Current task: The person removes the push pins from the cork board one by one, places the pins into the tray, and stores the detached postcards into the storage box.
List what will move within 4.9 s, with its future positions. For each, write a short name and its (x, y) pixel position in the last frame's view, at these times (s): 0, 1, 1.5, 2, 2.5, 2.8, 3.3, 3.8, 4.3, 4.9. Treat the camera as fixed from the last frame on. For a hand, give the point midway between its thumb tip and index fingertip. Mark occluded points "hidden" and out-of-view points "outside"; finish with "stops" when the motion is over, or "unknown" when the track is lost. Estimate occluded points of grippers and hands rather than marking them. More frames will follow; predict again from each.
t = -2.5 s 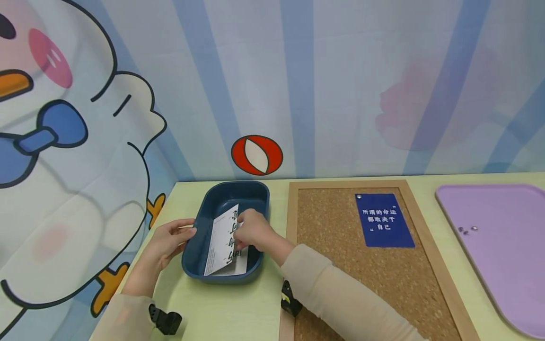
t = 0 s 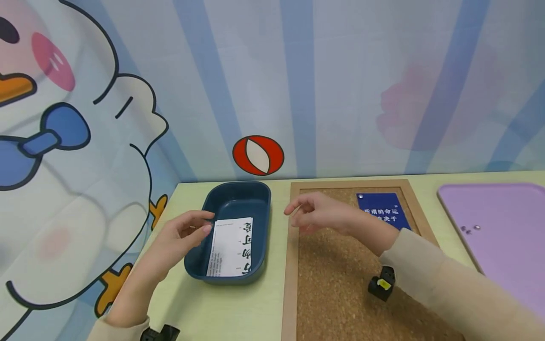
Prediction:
left hand: (218, 218) (278, 246) (315, 267) (339, 269) (356, 253) (367, 247) (374, 241) (374, 235) stops
right hand: (288, 215) (348, 206) (374, 205) (389, 205) (389, 200) (385, 196) (381, 191) (380, 192) (370, 196) (358, 196)

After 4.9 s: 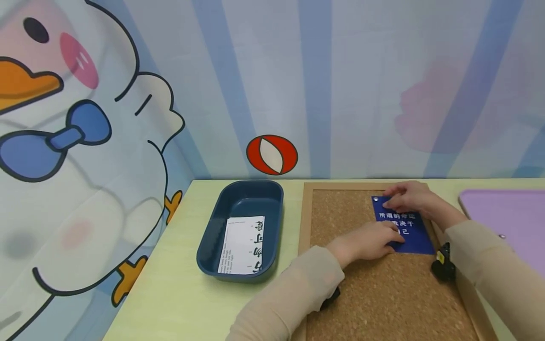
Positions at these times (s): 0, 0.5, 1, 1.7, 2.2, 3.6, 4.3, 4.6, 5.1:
right hand: (373, 199) (370, 199) (366, 199) stops

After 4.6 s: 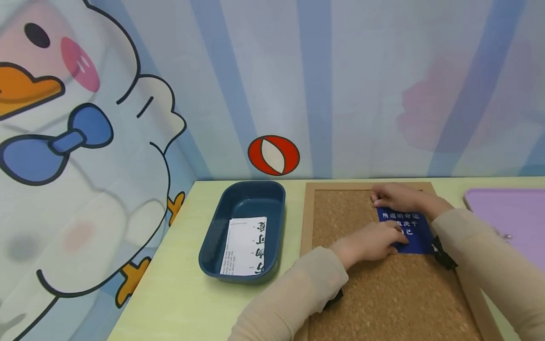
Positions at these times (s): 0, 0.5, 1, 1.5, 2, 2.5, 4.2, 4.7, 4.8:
silver push pin: hidden hidden (383, 191) (402, 189) (433, 194) (462, 200) hidden hidden hidden
right hand: (365, 201) (367, 197) (373, 193) (389, 191) (419, 195) (446, 200) unknown

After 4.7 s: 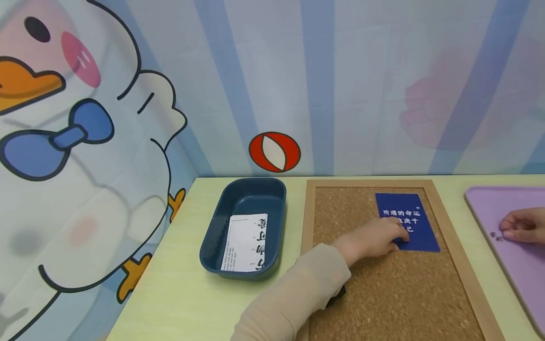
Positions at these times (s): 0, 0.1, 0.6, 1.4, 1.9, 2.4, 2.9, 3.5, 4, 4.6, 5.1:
left hand: (394, 240) (393, 240) (388, 232) (360, 221) (316, 226) (283, 232) (244, 226) (215, 226) stops

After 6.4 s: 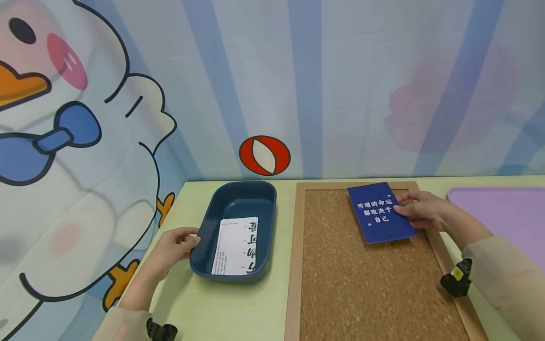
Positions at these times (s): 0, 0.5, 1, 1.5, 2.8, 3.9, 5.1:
blue postcard with white text: (381, 212) (372, 210) (364, 210) (356, 210) (320, 210) (289, 216) (248, 226)
right hand: (382, 203) (374, 202) (367, 203) (361, 200) (328, 200) (299, 202) (266, 212)

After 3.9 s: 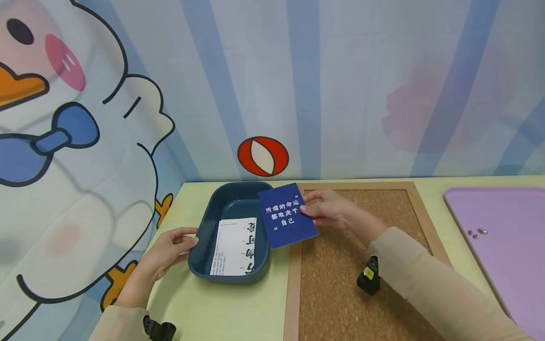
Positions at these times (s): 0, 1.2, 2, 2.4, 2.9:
blue postcard with white text: (288, 216) (246, 227) (231, 231) (229, 235) (228, 241)
right hand: (298, 202) (264, 213) (247, 217) (243, 222) (243, 225)

